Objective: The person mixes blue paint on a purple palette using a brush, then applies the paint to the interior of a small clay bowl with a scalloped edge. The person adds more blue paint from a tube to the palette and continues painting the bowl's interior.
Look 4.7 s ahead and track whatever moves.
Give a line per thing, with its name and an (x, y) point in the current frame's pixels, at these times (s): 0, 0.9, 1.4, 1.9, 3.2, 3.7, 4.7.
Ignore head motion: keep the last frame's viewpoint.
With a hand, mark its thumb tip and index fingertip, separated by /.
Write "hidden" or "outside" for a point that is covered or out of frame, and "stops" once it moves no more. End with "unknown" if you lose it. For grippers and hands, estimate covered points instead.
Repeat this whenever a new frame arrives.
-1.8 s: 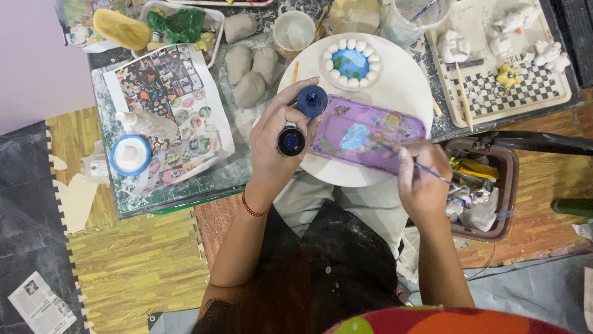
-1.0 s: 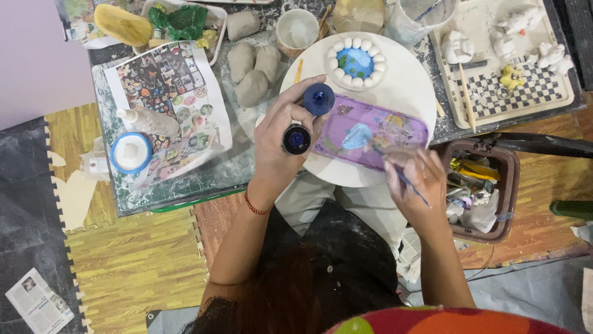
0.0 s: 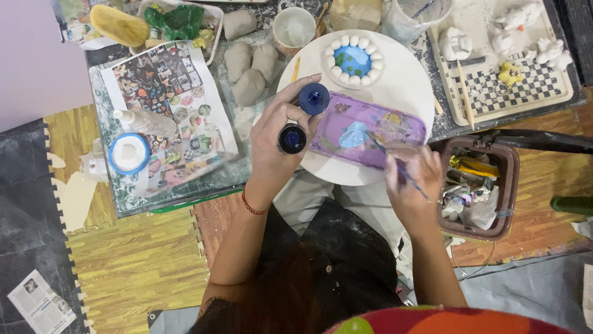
blue-handled paintbrush: (399, 167) (407, 175) (402, 178) (396, 181) (393, 186) (400, 178) (397, 185)
right hand: (390, 158)/(396, 158) (393, 161)/(397, 160) (387, 165)/(395, 168) (380, 169)/(383, 167) (377, 171)/(388, 176) (382, 162)/(392, 163) (378, 171)/(383, 172)

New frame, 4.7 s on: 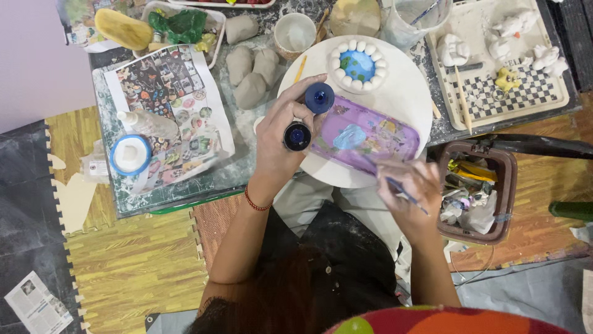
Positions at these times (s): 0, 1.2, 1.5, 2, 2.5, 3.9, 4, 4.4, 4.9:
dark blue paint tube: (317, 98) (320, 98) (320, 99) (322, 100) (324, 102) (329, 116) stops
round black tube cap: (296, 137) (300, 136) (299, 137) (301, 138) (302, 140) (315, 159) stops
blue-handled paintbrush: (397, 186) (394, 191) (392, 181) (399, 181) (393, 182) (438, 169) (438, 169) (425, 159) (412, 156)
left hand: (325, 118)/(307, 124) (328, 118)/(308, 125) (328, 118)/(308, 125) (328, 119)/(310, 125) (329, 123)/(312, 127) (338, 145)/(323, 150) stops
right hand: (377, 171)/(382, 172) (375, 176)/(383, 175) (376, 170)/(384, 170) (383, 170)/(392, 169) (380, 176)/(385, 174) (448, 170)/(443, 168) (448, 168)/(440, 172) (407, 151)/(412, 151) (394, 150)/(401, 149)

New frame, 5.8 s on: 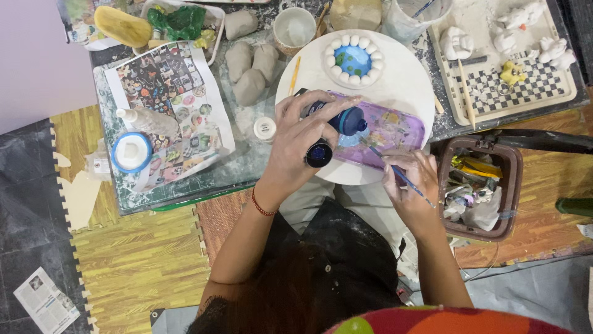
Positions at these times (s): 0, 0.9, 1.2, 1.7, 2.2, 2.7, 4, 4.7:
dark blue paint tube: (332, 113) (330, 114) (331, 116) (336, 135) (331, 131) (331, 130) (331, 130) (337, 140)
round black tube cap: (319, 154) (318, 154) (317, 158) (321, 180) (316, 177) (317, 175) (316, 174) (321, 185)
blue-handled paintbrush: (400, 174) (396, 182) (428, 170) (440, 181) (439, 176) (416, 166) (441, 176) (462, 211)
left hand: (339, 141)/(326, 144) (338, 142)/(326, 145) (339, 146)/(326, 147) (343, 166)/(330, 168) (340, 162)/(324, 167) (341, 162)/(325, 165) (341, 161)/(324, 165) (345, 170)/(331, 172)
right hand: (384, 166)/(390, 161) (384, 172)/(387, 167) (430, 173)/(435, 169) (455, 180)/(446, 189) (436, 169)/(442, 171) (400, 157)/(406, 158) (428, 163)/(434, 165) (470, 204)/(475, 201)

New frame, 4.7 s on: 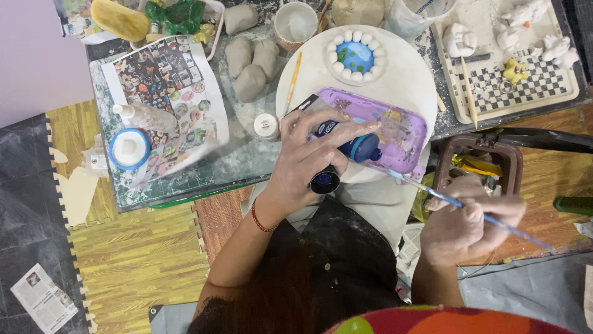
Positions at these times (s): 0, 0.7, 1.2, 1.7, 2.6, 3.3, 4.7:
dark blue paint tube: (341, 136) (341, 136) (342, 136) (342, 137) (344, 138) (316, 114) (303, 99)
round black tube cap: (324, 182) (327, 183) (329, 183) (329, 184) (331, 184) (295, 156) (290, 143)
blue-handled paintbrush: (466, 209) (466, 217) (468, 213) (470, 213) (470, 208) (410, 166) (395, 179)
left hand: (348, 167)/(334, 169) (356, 171)/(347, 167) (356, 171)/(344, 172) (357, 169)/(343, 171) (354, 169)/(346, 171) (325, 136)/(303, 144) (309, 120)/(296, 129)
right hand: (474, 202)/(479, 198) (463, 210)/(478, 204) (462, 206)/(475, 206) (470, 205)/(483, 205) (473, 203)/(481, 199) (393, 156)/(402, 155) (376, 162)/(384, 163)

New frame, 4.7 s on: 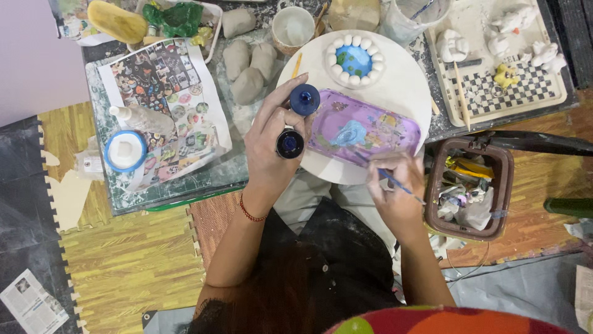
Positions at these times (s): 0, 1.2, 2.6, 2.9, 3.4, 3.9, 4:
dark blue paint tube: (303, 100) (307, 101) (312, 101) (313, 101) (315, 102) stops
round black tube cap: (290, 144) (292, 142) (296, 142) (298, 143) stops
blue-handled paintbrush: (393, 180) (401, 176) (392, 166) (391, 168) (387, 173) (383, 183) (385, 175)
left hand: (309, 121)/(296, 129) (313, 123)/(299, 130) (321, 121)/(303, 130) stops

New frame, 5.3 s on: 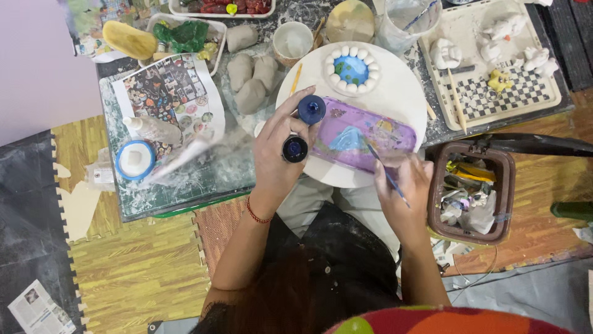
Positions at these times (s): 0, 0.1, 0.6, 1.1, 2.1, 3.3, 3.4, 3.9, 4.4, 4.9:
blue-handled paintbrush: (387, 174) (383, 183) (379, 188) (382, 185) (386, 180) (396, 191) (388, 186) (390, 172) (390, 187) (386, 179)
right hand: (377, 166)/(386, 170) (370, 166)/(381, 172) (368, 174)/(376, 175) (367, 171)/(375, 172) (373, 170)/(380, 172) (377, 176)/(384, 175) (373, 173)/(381, 173) (378, 161)/(384, 161) (375, 173)/(382, 171) (376, 166)/(385, 171)

